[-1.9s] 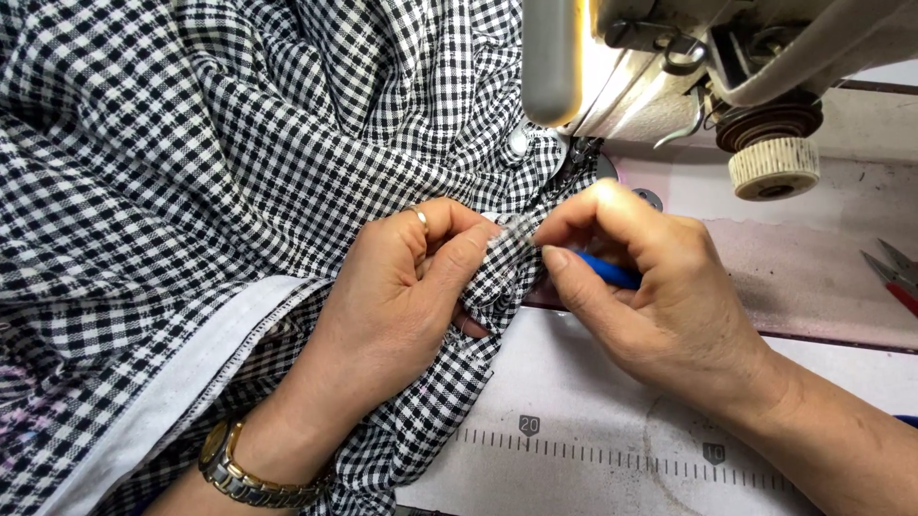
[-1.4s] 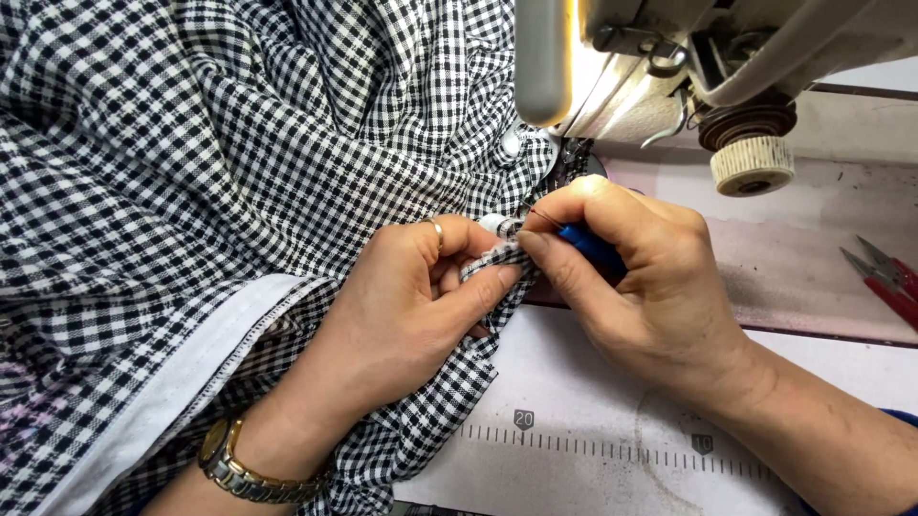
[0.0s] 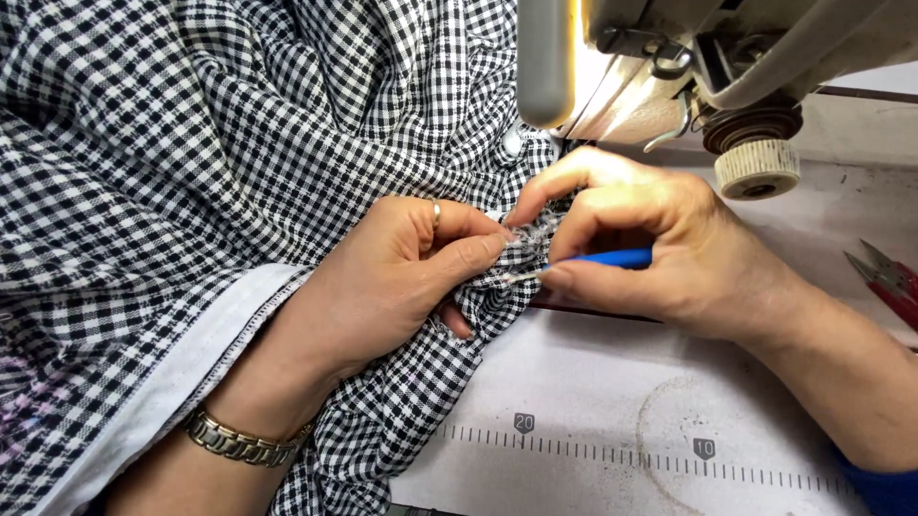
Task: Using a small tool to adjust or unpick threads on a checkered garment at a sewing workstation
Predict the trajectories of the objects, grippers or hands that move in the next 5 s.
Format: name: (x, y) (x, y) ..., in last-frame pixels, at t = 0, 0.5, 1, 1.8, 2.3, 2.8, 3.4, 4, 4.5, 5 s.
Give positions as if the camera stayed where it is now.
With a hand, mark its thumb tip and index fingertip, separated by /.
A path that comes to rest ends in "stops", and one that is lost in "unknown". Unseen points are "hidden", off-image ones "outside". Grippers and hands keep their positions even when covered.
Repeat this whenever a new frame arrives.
blue-handled seam ripper: (602, 261) (639, 229) (635, 232) (640, 232) (633, 237) (636, 234) (646, 234) (639, 237) (615, 236) (647, 228)
left hand: (512, 244)/(533, 270) (504, 243)/(522, 265) (504, 247)/(522, 265) (505, 263)/(514, 265) (509, 261)/(517, 270) (508, 256)/(513, 267) (508, 259)/(514, 259) (508, 254)/(517, 262) (516, 257)/(518, 265) (509, 251)/(518, 257)
right hand: (545, 282)/(559, 283) (571, 240)/(576, 257) (565, 244)/(567, 261) (565, 246)/(567, 263) (554, 250)/(568, 267) (558, 247)/(571, 267) (561, 245)/(570, 269) (553, 240)/(580, 265) (528, 222)/(582, 255) (550, 224)/(582, 270)

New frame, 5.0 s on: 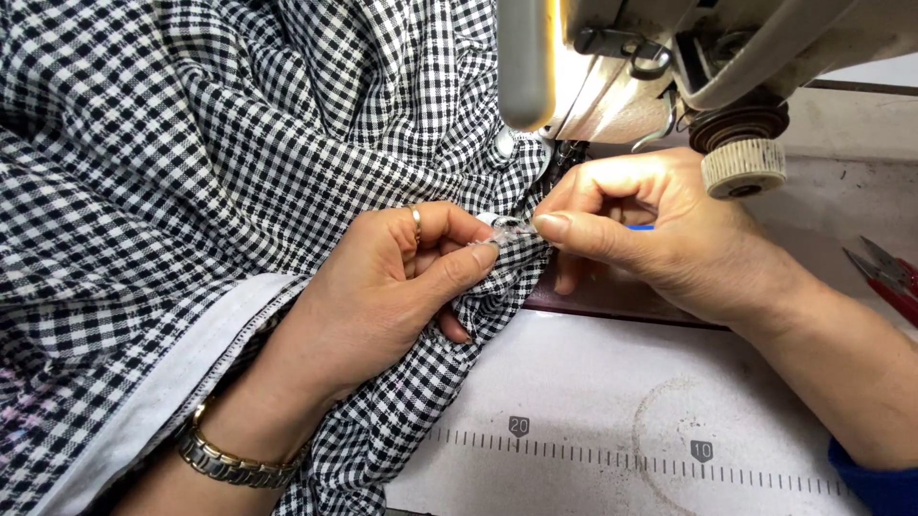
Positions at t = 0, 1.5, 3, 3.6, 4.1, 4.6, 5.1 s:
blue-handled seam ripper: (637, 228) (632, 233) (601, 298) stops
left hand: (499, 254)/(509, 260) (499, 253)/(512, 263) (487, 240)/(490, 262) (491, 241)/(501, 261) (485, 240)/(492, 260) (485, 245)/(492, 261) (485, 241)/(499, 255)
right hand: (539, 225)/(573, 272) (541, 238)/(577, 271) (527, 265)/(504, 236) (523, 265)/(504, 246) stops

